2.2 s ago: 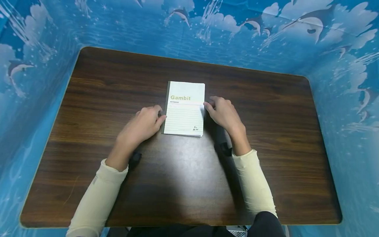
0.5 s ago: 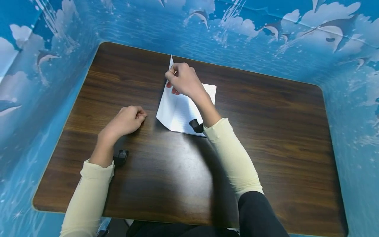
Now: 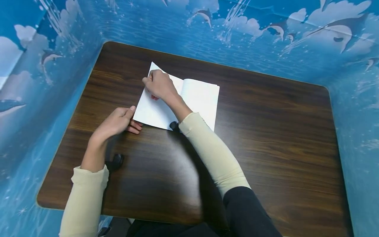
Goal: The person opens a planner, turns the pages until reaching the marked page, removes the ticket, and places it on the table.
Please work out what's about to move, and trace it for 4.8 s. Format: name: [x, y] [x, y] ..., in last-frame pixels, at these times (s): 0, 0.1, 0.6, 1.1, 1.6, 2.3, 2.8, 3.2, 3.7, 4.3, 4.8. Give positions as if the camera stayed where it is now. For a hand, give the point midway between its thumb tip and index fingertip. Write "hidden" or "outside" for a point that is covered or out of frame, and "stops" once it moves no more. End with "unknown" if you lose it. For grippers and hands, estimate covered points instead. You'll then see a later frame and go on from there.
left hand: [133, 112] [134, 111] [138, 121] [138, 120] [137, 118] [138, 120] [137, 120] [137, 119] [138, 119] [137, 118] [134, 120]
right hand: [144, 83] [143, 85] [146, 93] [185, 89] [205, 94] [202, 95] [210, 91] [212, 91] [200, 79] [165, 71] [145, 82]

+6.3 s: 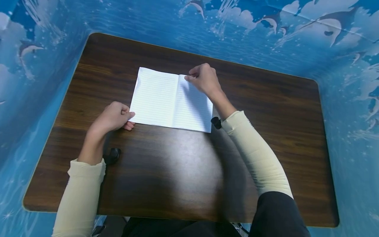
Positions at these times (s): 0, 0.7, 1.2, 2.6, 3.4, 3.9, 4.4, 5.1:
right hand: [183, 75] [201, 88] [200, 88] [156, 61] [139, 80] [139, 85] [159, 83] [198, 83]

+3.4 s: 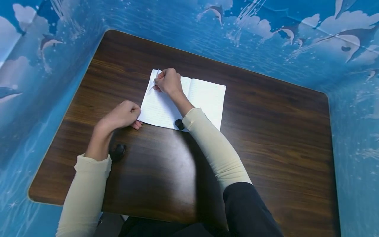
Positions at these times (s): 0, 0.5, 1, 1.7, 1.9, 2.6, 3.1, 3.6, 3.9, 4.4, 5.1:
right hand: [151, 80] [151, 85] [171, 85] [210, 87] [215, 92] [213, 96] [221, 92] [219, 85] [211, 78] [191, 70] [155, 74]

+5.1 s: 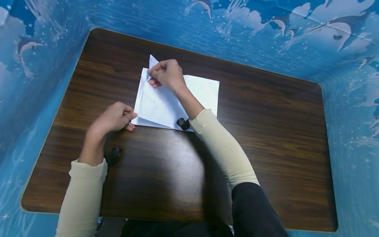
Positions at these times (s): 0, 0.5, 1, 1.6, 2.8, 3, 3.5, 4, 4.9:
right hand: [145, 73] [141, 83] [140, 85] [169, 80] [207, 92] [206, 92] [210, 85] [192, 72] [143, 76]

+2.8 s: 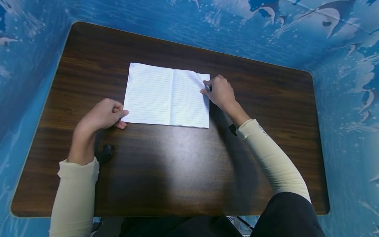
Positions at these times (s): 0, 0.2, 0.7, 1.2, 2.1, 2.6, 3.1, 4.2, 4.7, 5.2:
right hand: [198, 86] [197, 85] [200, 78] [181, 65] [131, 71] [129, 80] [132, 82] [192, 73] [194, 83] [193, 82]

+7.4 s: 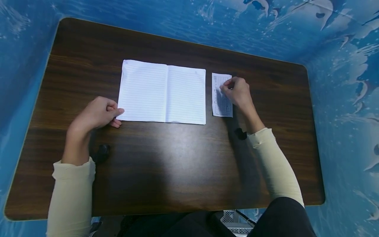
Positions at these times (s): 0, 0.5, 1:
right hand: [219, 87] [200, 95] [199, 95]

